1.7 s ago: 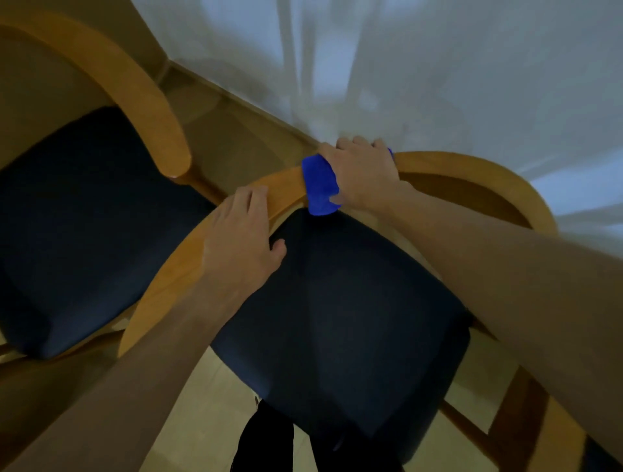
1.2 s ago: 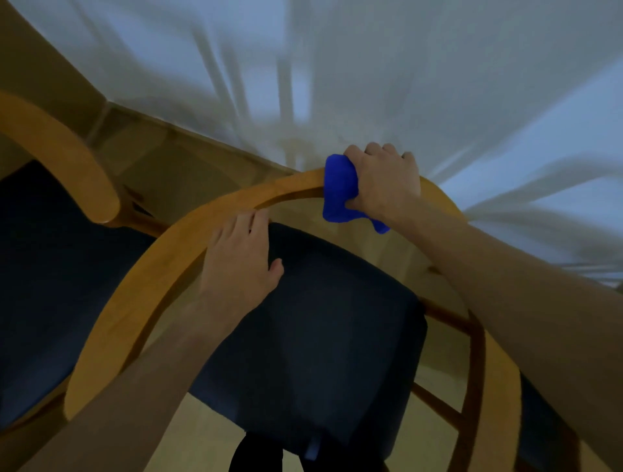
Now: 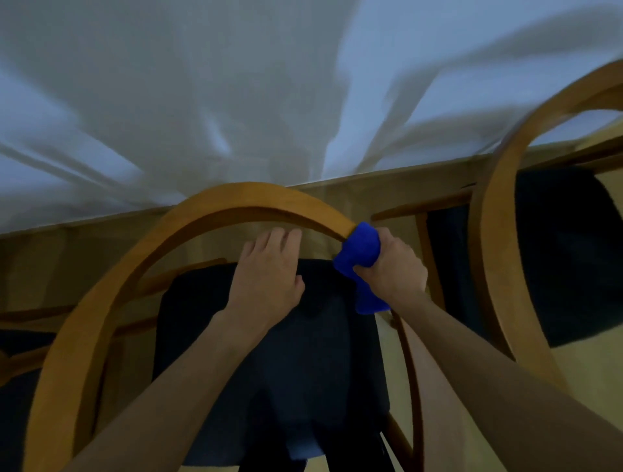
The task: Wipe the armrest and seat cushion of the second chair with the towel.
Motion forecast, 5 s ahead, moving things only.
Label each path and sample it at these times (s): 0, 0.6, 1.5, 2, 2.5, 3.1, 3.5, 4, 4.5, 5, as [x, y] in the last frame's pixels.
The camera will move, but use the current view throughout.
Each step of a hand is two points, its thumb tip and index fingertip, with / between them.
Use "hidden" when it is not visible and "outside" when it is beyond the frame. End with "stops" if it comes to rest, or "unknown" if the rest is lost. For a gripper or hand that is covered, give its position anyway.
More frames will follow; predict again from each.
blue towel: [360, 261] [399, 324] [409, 418] [412, 427] [426, 451] [407, 443] [404, 399] [393, 346] [367, 266] [301, 204]
left hand: [301, 275]/[296, 234] [341, 329]/[353, 282] [368, 429]/[390, 385] [364, 441]/[393, 395] [349, 449]/[382, 405] [341, 445]/[370, 395] [336, 418]/[361, 368] [327, 353]/[333, 304] [302, 335]/[297, 288] [257, 340]/[246, 294]
right hand: [361, 266]/[372, 244] [384, 331]/[440, 307] [387, 437]/[444, 409] [393, 457]/[445, 409] outside/[442, 433] [384, 444]/[445, 419] [387, 395]/[449, 376] [381, 337]/[438, 307] [354, 258]/[383, 218] [285, 206]/[301, 166]

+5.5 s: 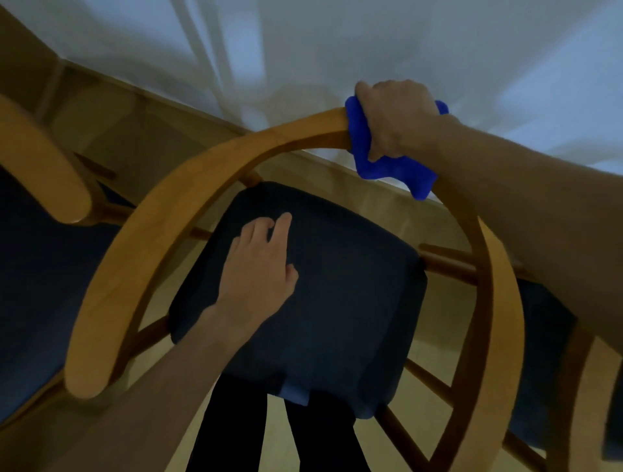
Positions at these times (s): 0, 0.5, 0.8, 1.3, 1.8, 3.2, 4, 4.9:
blue towel: [382, 158] [248, 158] [208, 186] [144, 256] [113, 337] [213, 169] [416, 142] [481, 296]
left hand: [293, 262]/[283, 209] [219, 280]/[197, 230] [156, 311]/[116, 257] [106, 390]/[42, 338] [90, 436]/[21, 385] [161, 251]/[119, 179] [367, 211]/[377, 152] [425, 326]/[457, 268]
right hand: [371, 158]/[369, 107] [259, 175]/[239, 137] [221, 212]/[182, 160] [144, 313]/[75, 296] [88, 404]/[84, 405] [226, 196]/[197, 146] [404, 153]/[430, 111] [472, 295]/[522, 285]

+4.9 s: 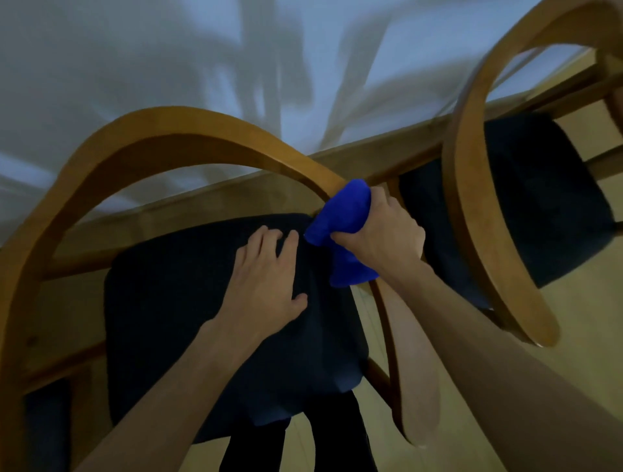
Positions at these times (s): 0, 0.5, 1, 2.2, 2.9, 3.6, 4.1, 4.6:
blue towel: [345, 226] [387, 317] [400, 391] [347, 300] [277, 117] [283, 263] [135, 377] [124, 409]
left hand: [307, 292]/[294, 224] [326, 358]/[326, 289] [314, 419]/[319, 349] [247, 410]/[227, 357] [235, 358]/[204, 318] [208, 392]/[175, 358] [161, 412]/[101, 373] [114, 410]/[122, 395]
right hand: [335, 232]/[370, 191] [369, 323]/[430, 285] [381, 403]/[445, 366] [347, 295]/[358, 291] [290, 87]/[296, 72] [302, 288]/[281, 265] [124, 370]/[120, 357] [122, 308]/[139, 318]

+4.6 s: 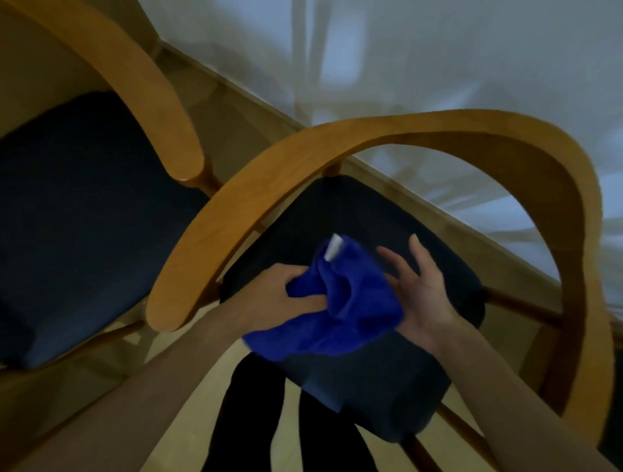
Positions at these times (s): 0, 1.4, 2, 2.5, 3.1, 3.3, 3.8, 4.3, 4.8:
blue towel: [333, 304] [350, 288] [357, 287] [355, 227] [357, 216] [343, 224] [327, 311] [377, 259] [409, 298]
left hand: [333, 299]/[332, 291] [329, 279]/[327, 237] [286, 273]/[283, 239] [282, 257]/[275, 222] [282, 269]/[274, 234] [271, 270]/[267, 237] [273, 290]/[277, 248] [325, 277]/[322, 243] [354, 294]/[353, 256]
right hand: [403, 240]/[367, 246] [371, 275]/[392, 242] [348, 283]/[357, 250] [341, 203]/[349, 176] [358, 199]/[369, 170] [336, 208]/[344, 180] [325, 299]/[318, 269] [367, 259]/[371, 223] [409, 286]/[410, 252]

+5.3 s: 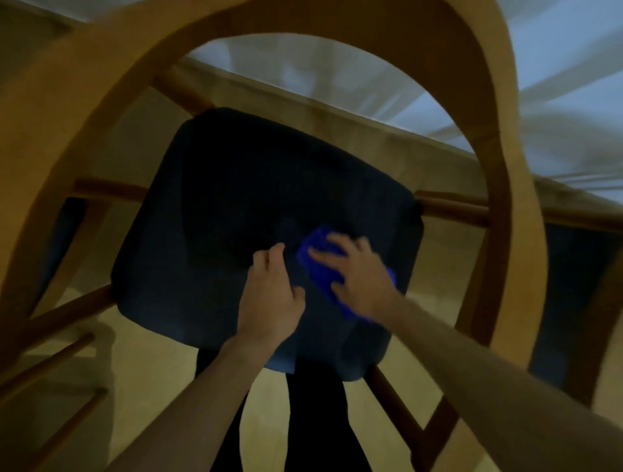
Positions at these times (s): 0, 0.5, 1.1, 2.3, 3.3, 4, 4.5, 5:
blue towel: [333, 272] [373, 227] [354, 347] [387, 217] [340, 328] [189, 174] [167, 268] [188, 187]
left hand: [298, 281]/[281, 237] [290, 277]/[284, 235] [320, 283]/[315, 245] [302, 301]/[295, 267] [253, 291]/[235, 261] [152, 330]/[123, 304] [130, 341]/[119, 315] [118, 356]/[111, 332]
right hand: [333, 281]/[310, 245] [381, 212]/[380, 174] [350, 322]/[347, 286] [393, 200]/[404, 169] [350, 328]/[357, 299] [165, 156]/[141, 122] [150, 268]/[123, 256] [170, 154]/[154, 131]

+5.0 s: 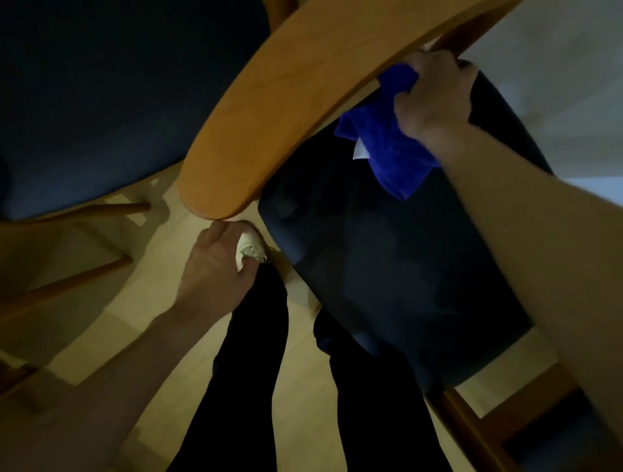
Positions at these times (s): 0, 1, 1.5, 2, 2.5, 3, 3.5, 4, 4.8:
blue towel: [389, 136] [320, 214] [386, 324] [329, 201] [387, 316] [390, 253] [413, 197] [413, 348] [372, 326]
left hand: [246, 256]/[249, 230] [230, 270]/[229, 240] [244, 279]/[242, 248] [239, 292]/[236, 260] [254, 286]/[254, 256] [244, 300]/[252, 267] [283, 284]/[293, 252] [289, 303]/[300, 273] [260, 267]/[277, 231]
right hand: [407, 96]/[406, 64] [281, 230]/[260, 213] [375, 338]/[343, 322] [304, 214]/[281, 185] [389, 325]/[356, 311] [388, 263]/[368, 246] [409, 191]/[387, 153] [400, 352]/[380, 313] [363, 333]/[351, 296]

